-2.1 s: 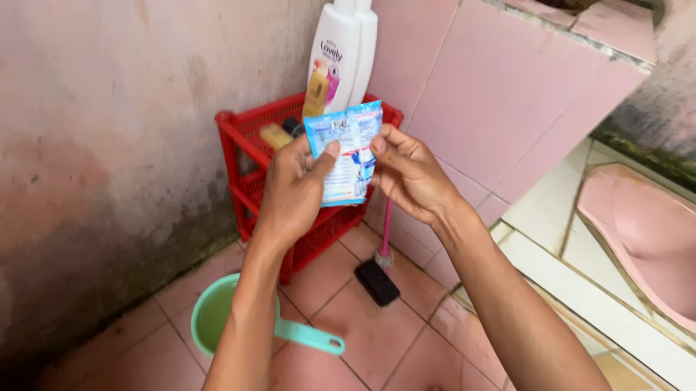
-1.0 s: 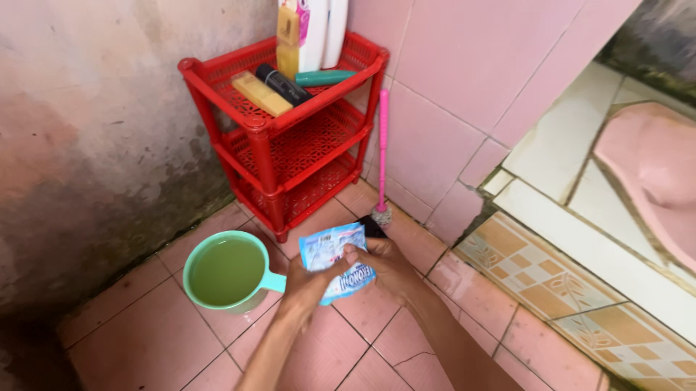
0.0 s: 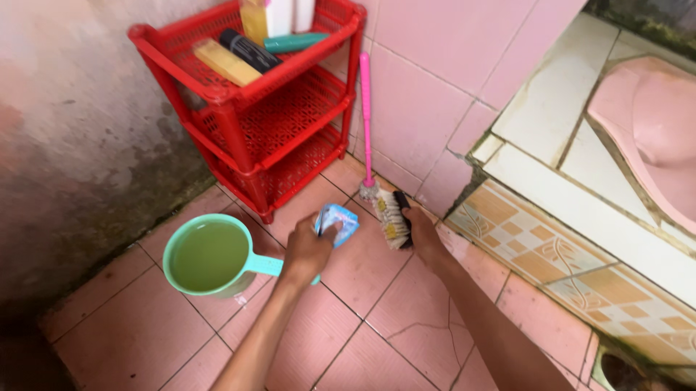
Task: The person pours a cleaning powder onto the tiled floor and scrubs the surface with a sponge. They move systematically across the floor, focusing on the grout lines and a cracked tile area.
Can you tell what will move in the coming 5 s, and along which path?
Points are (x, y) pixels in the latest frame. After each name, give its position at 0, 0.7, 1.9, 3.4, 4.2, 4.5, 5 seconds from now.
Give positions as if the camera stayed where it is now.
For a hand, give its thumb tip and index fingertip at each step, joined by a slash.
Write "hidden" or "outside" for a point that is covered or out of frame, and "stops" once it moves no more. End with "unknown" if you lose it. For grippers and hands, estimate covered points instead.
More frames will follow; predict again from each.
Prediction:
blue and white cleaner sachet: (336, 225) (355, 206) (354, 206) (322, 218) (320, 217) (314, 217) (313, 221)
black scrub brush: (396, 219) (403, 225) (401, 227) (428, 213) stops
left hand: (339, 224)/(331, 218) (368, 209)/(360, 212) (360, 215)/(355, 214) (321, 209)/(316, 210) (325, 213)/(322, 210) (321, 208)/(316, 213) (321, 211)/(314, 216)
right hand: (406, 210)/(400, 215) (414, 217)/(406, 224) (412, 219)/(404, 221) (329, 212)/(317, 216) (336, 207)/(324, 212) (334, 207)/(326, 208) (339, 213)/(321, 216)

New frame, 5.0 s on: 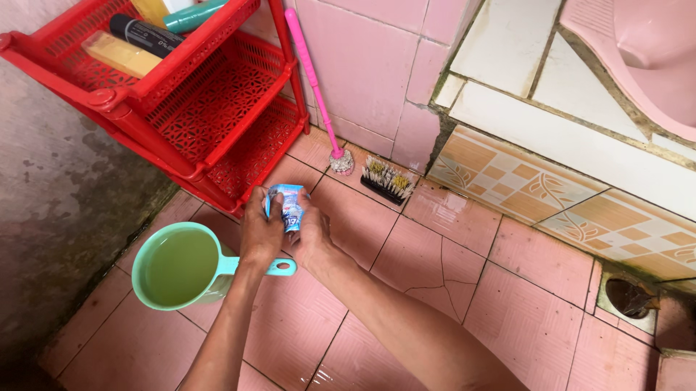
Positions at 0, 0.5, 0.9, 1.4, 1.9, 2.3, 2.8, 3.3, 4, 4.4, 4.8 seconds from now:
blue and white cleaner sachet: (286, 204) (249, 150) (37, 22) outside (31, 11) (47, 41) stops
black scrub brush: (387, 181) (387, 181) (387, 181) (387, 181) (387, 181) (365, 180) (384, 184) (361, 199) (368, 205) stops
mint green water dipper: (179, 267) (179, 267) (179, 267) (179, 267) (179, 267) (179, 267) (179, 267) (162, 267) (195, 274) (194, 255) (182, 252)
left hand: (279, 196)/(274, 203) (226, 134)/(229, 146) outside outside outside (50, 210)/(24, 206) (252, 291)/(256, 303) (247, 291)/(250, 290) (239, 352)/(240, 356) (212, 338)/(219, 340) (207, 375)/(202, 380)
right hand: (304, 193)/(285, 199) (307, 223)/(295, 245) (321, 178)/(310, 182) (301, 160)/(296, 171) (343, 170)/(344, 172) (367, 194)/(374, 162) (390, 200)/(410, 171) (354, 221)/(373, 175) (188, 289)/(199, 276) (226, 208)/(243, 218) (317, 183)/(314, 179)

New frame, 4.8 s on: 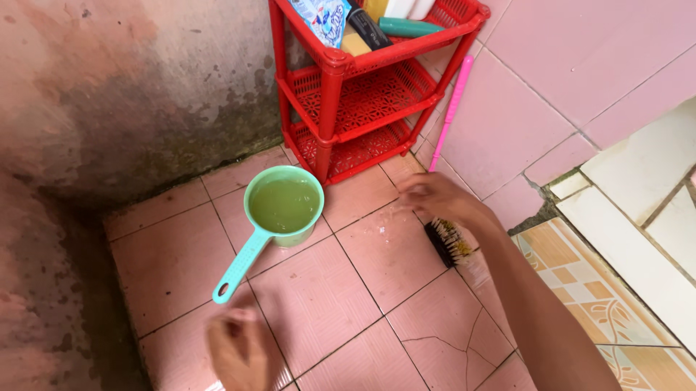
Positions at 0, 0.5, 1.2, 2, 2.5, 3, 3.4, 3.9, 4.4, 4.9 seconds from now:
black scrub brush: (448, 241) (440, 237) (410, 259) (381, 204) (374, 244) (349, 255) (427, 229) (392, 282) (468, 290) (388, 269)
left hand: (252, 312)/(244, 315) (356, 307)/(327, 254) (340, 329)/(334, 239) (330, 262)/(323, 235) (258, 203)/(302, 199) (198, 201)/(257, 193) (194, 239)/(248, 221) (203, 239)/(254, 216) (214, 241)/(260, 223) (194, 243)/(238, 229)
right hand: (406, 201)/(401, 197) (433, 254)/(456, 241) (407, 261)/(426, 253) (366, 210)/(385, 191) (356, 259)/(371, 232) (337, 270)/(351, 241) (412, 229)/(435, 226) (387, 291)/(395, 275) (454, 284)/(476, 284) (380, 278)/(392, 256)

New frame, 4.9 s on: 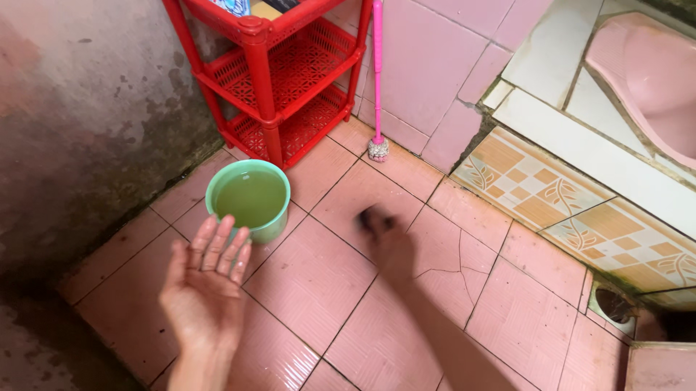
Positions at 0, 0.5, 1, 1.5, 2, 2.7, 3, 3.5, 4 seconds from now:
black scrub brush: (374, 222) (365, 193) (395, 193) (278, 310) (471, 230) (344, 292) (513, 255) (383, 301) (488, 224)
left hand: (174, 246)/(216, 221) (170, 251)/(217, 227) (158, 281)/(203, 258) (151, 273)/(209, 241) (151, 286)/(213, 248) (210, 247)/(268, 216) (211, 249)/(267, 219) (256, 238)/(309, 217) (204, 258)/(260, 230)
right hand: (368, 234)/(373, 210) (356, 204)/(364, 183) (384, 203)/(400, 181) (271, 330)/(277, 293) (453, 233)/(474, 218) (337, 297)/(339, 292) (496, 257)/(516, 245) (370, 314)/(384, 284) (471, 227)/(490, 213)

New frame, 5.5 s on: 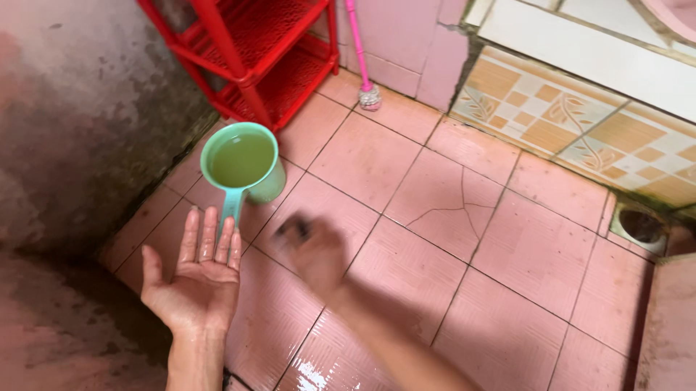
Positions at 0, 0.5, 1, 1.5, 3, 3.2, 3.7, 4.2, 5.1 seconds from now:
black scrub brush: (294, 231) (334, 182) (301, 260) (386, 163) (308, 273) (365, 185) (333, 218) (397, 125) (367, 164)
left hand: (143, 245)/(198, 212) (141, 256)/(197, 222) (143, 256)/(202, 222) (157, 254)/(215, 224) (191, 233)/(243, 207) (191, 238)/(245, 212) (194, 238)/(244, 214) (160, 253)/(217, 226) (232, 219)/(247, 237)
right hand: (280, 243)/(294, 232) (325, 187)/(332, 175) (294, 267)/(298, 253) (375, 173)/(389, 149) (305, 299)/(305, 264) (361, 194)/(365, 173) (328, 230)/(332, 206) (383, 135)/(397, 114) (356, 175)/(369, 149)

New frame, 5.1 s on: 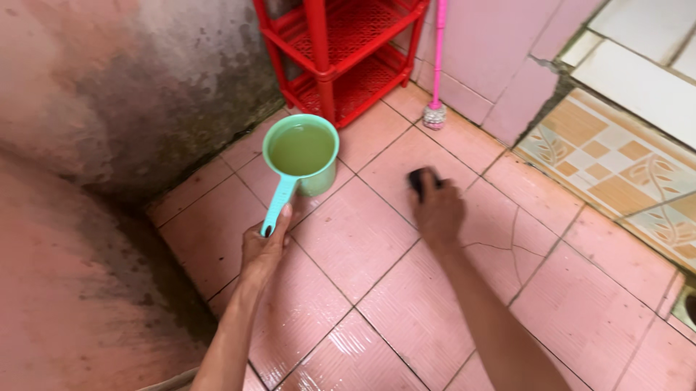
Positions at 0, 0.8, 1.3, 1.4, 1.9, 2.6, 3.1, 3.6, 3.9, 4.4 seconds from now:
black scrub brush: (424, 182) (332, 212) (324, 230) (349, 210) (331, 226) (337, 218) (279, 238) (344, 206) (289, 253) (402, 231)
mint green water dipper: (301, 150) (245, 153) (226, 164) stops
left hand: (287, 207)/(295, 227) (216, 213)/(242, 217) (197, 269)/(244, 258) (204, 275)/(248, 264) (229, 268)/(256, 249) (210, 264)/(245, 242) (144, 280)/(179, 243) (127, 289)/(164, 250) (139, 284)/(177, 248) (196, 261)/(229, 238)
right hand: (410, 191)/(429, 168) (325, 229)/(329, 201) (318, 247)/(323, 219) (338, 223)/(350, 199) (321, 241)/(331, 214) (331, 234)/(337, 206) (275, 253)/(281, 225) (330, 215)/(346, 199) (281, 274)/(293, 242) (392, 242)/(401, 214)

